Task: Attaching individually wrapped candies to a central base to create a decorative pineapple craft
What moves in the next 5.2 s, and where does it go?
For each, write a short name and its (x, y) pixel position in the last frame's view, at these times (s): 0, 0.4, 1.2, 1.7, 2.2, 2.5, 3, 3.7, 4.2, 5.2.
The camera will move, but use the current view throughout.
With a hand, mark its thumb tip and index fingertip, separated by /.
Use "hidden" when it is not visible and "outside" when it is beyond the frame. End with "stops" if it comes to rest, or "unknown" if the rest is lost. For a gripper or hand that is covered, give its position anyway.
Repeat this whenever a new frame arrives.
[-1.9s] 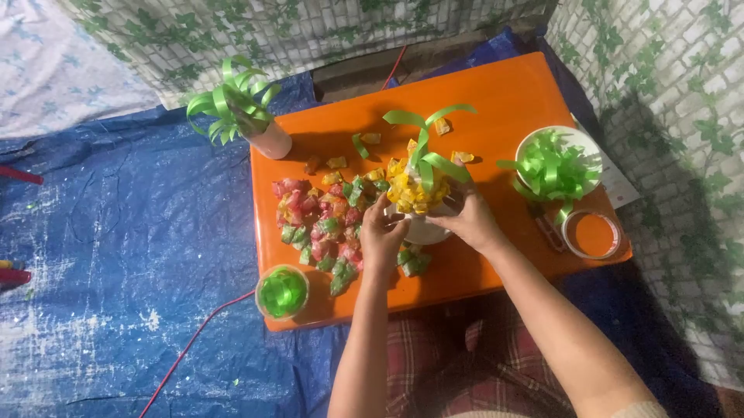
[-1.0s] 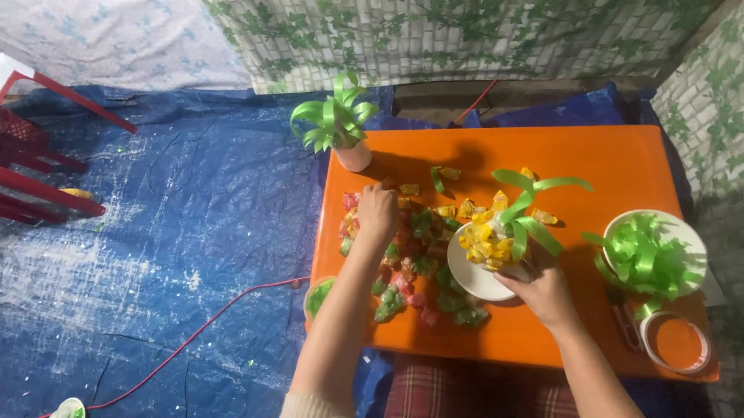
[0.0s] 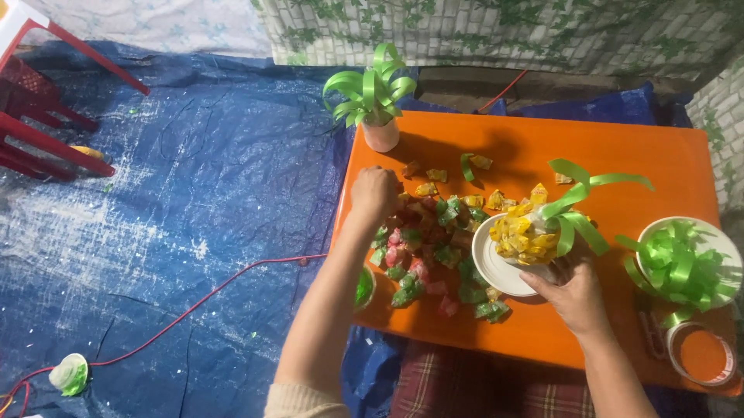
yellow wrapped candy: hidden (374, 194) (443, 227) (466, 270) hidden hidden hidden (482, 262) (487, 272) (496, 244)
left hand: (395, 194)/(392, 188) (377, 212)/(369, 198) (432, 230)/(443, 218) (463, 282)/(462, 262) (440, 248)/(440, 231) (377, 221)/(366, 211) (487, 244)/(476, 238) (471, 272)/(476, 269) (483, 276)/(482, 275) (486, 243)/(485, 234)
right hand: (514, 275)/(545, 222) (517, 275)/(544, 228) (520, 279)/(556, 238) (526, 284)/(566, 252) (526, 284)/(568, 251) (528, 284)/(568, 251) (540, 291)/(595, 255) (536, 279)/(576, 238) (545, 275)/(579, 242) (506, 261)/(552, 214)

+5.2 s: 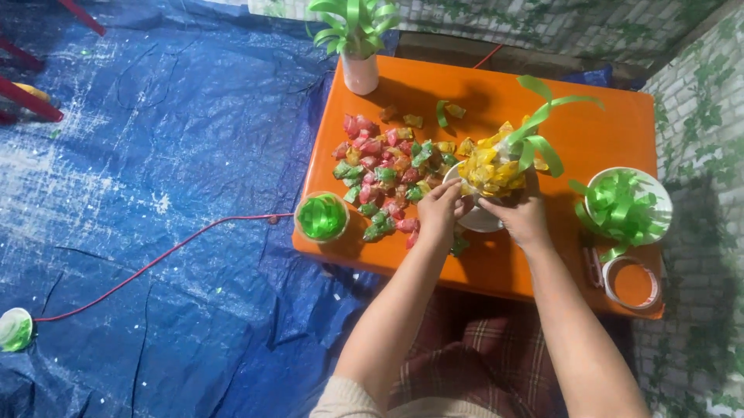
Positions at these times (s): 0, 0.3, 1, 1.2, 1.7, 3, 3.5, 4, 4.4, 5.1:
yellow wrapped candy: hidden hidden hidden hidden hidden hidden (389, 140) hidden hidden (390, 169)
left hand: (458, 185)/(457, 179) (462, 184)/(459, 177) (474, 195)/(459, 180) (473, 193)/(459, 179) (476, 196)/(459, 177) (341, 152)/(342, 159) (384, 142)/(395, 148) (349, 152)/(343, 158) (345, 154)/(343, 158) (387, 165)/(379, 166)
right hand: (475, 200)/(520, 158) (470, 196)/(519, 152) (472, 198)/(516, 154) (474, 197)/(517, 153) (472, 197)/(518, 147) (506, 217)/(527, 188) (509, 214)/(539, 174) (509, 213)/(538, 183) (508, 214)/(533, 188) (524, 220)/(557, 193)

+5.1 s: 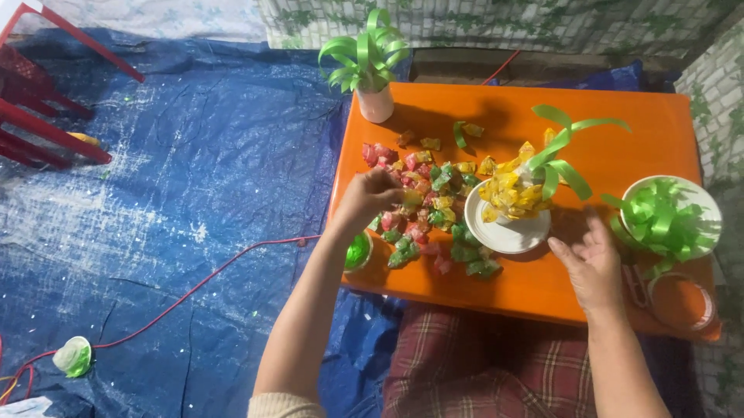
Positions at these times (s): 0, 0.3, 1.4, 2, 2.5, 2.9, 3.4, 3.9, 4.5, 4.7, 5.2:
yellow wrapped candy: (410, 199) (429, 203) (498, 219) (491, 210) (491, 207) (490, 204) (496, 209) (497, 206) hidden hidden hidden
left hand: (407, 194)/(399, 196) (391, 198)/(404, 201) (499, 230)/(492, 224) (493, 220)/(486, 217) (493, 218)/(485, 213) (496, 222)/(486, 212) (496, 215)/(484, 201) (498, 213)/(487, 201) (495, 218)/(475, 184) (495, 217)/(483, 184) (495, 216)/(485, 185)
right hand: (554, 241)/(588, 210) (548, 241)/(580, 206) (510, 220)/(556, 164) (498, 223)/(543, 169) (497, 221)/(543, 167) (500, 221)/(551, 162) (503, 223)/(551, 164) (501, 220)/(547, 164) (500, 223)/(548, 164) (505, 226)/(549, 168) (499, 224)/(541, 171)

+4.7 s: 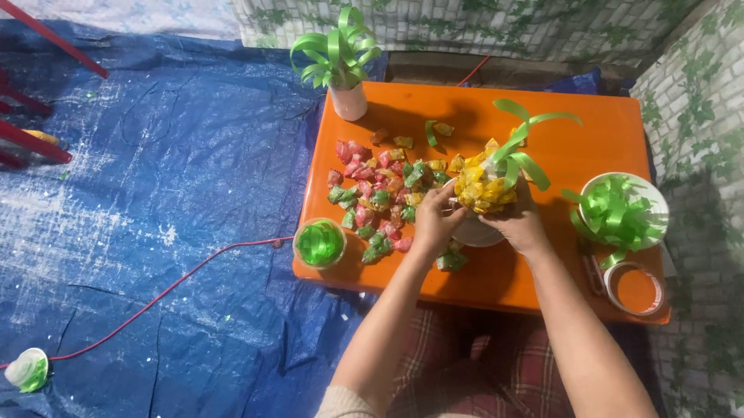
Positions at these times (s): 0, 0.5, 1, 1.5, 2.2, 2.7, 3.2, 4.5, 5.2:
left hand: (464, 212)/(453, 181) (465, 211)/(454, 181) (464, 212)/(452, 187) (464, 210)/(447, 173) (459, 193)/(464, 173) (458, 186)/(465, 170) (464, 184)/(463, 168) (450, 189)/(450, 163) (385, 202)/(382, 192)
right hand: (474, 220)/(513, 165) (468, 219)/(506, 167) (470, 217)/(501, 174) (467, 216)/(499, 171) (464, 211)/(493, 165) (466, 215)/(496, 167) (476, 214)/(496, 171) (476, 219)/(506, 170) (481, 224)/(514, 161)

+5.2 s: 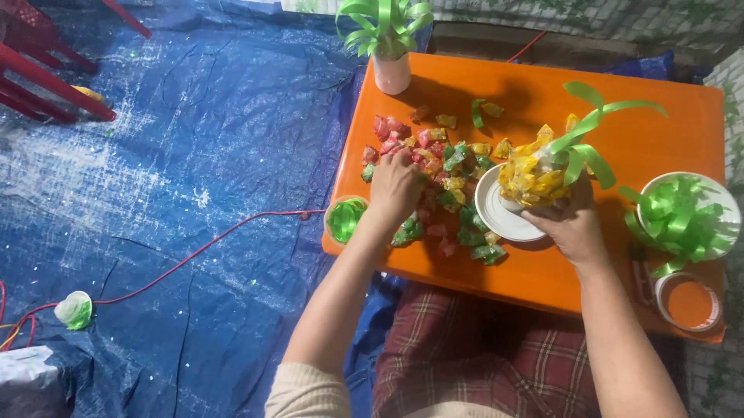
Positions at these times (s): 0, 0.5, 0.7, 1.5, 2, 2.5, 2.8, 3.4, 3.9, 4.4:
yellow wrapped candy: hidden hidden hidden (493, 183) (491, 186) (489, 189) (491, 205) (487, 213) (502, 232) (533, 242)
left hand: (417, 186)/(415, 175) (417, 157)/(420, 143) (451, 170)/(459, 154) (485, 186)/(488, 177) (497, 187)/(491, 186) (481, 194)/(484, 185) (485, 212)/(489, 196) (490, 219)/(485, 203) (513, 238)/(499, 227) (538, 248)/(522, 243)
right hand: (520, 218)/(568, 153) (519, 219)/(564, 161) (515, 217)/(564, 161) (507, 194)/(563, 155) (524, 209)/(554, 167) (526, 203)/(558, 167) (520, 200)/(563, 168) (515, 206)/(569, 174) (521, 260)/(534, 237) (536, 254)/(543, 233)

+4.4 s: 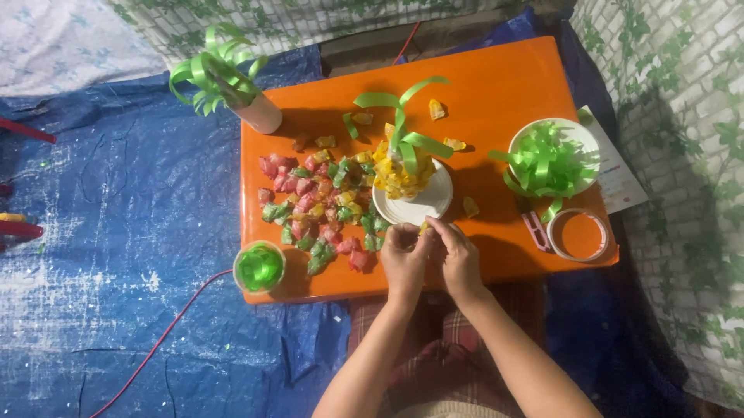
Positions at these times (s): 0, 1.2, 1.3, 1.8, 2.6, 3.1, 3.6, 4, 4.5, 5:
yellow wrapped candy: (424, 228) (434, 207) (435, 209) (435, 202) (429, 199) (436, 193) (441, 192) (436, 197) hidden hidden
left hand: (431, 231)/(417, 231) (384, 208)/(360, 173) (381, 207)/(363, 164) (376, 192)/(367, 160) (365, 157)/(375, 144) (363, 149)/(380, 142) (371, 163)/(375, 150) (385, 201)/(379, 156) (399, 206)/(390, 154) (404, 206)/(387, 156)
right hand: (430, 237)/(427, 217) (433, 201)/(436, 194) (427, 204)/(430, 201) (419, 203)/(424, 200) (421, 202)/(422, 205) (435, 193)/(439, 190) (436, 190)/(442, 188) (431, 198)/(433, 192) (429, 197)/(432, 189) (428, 193)/(431, 190)

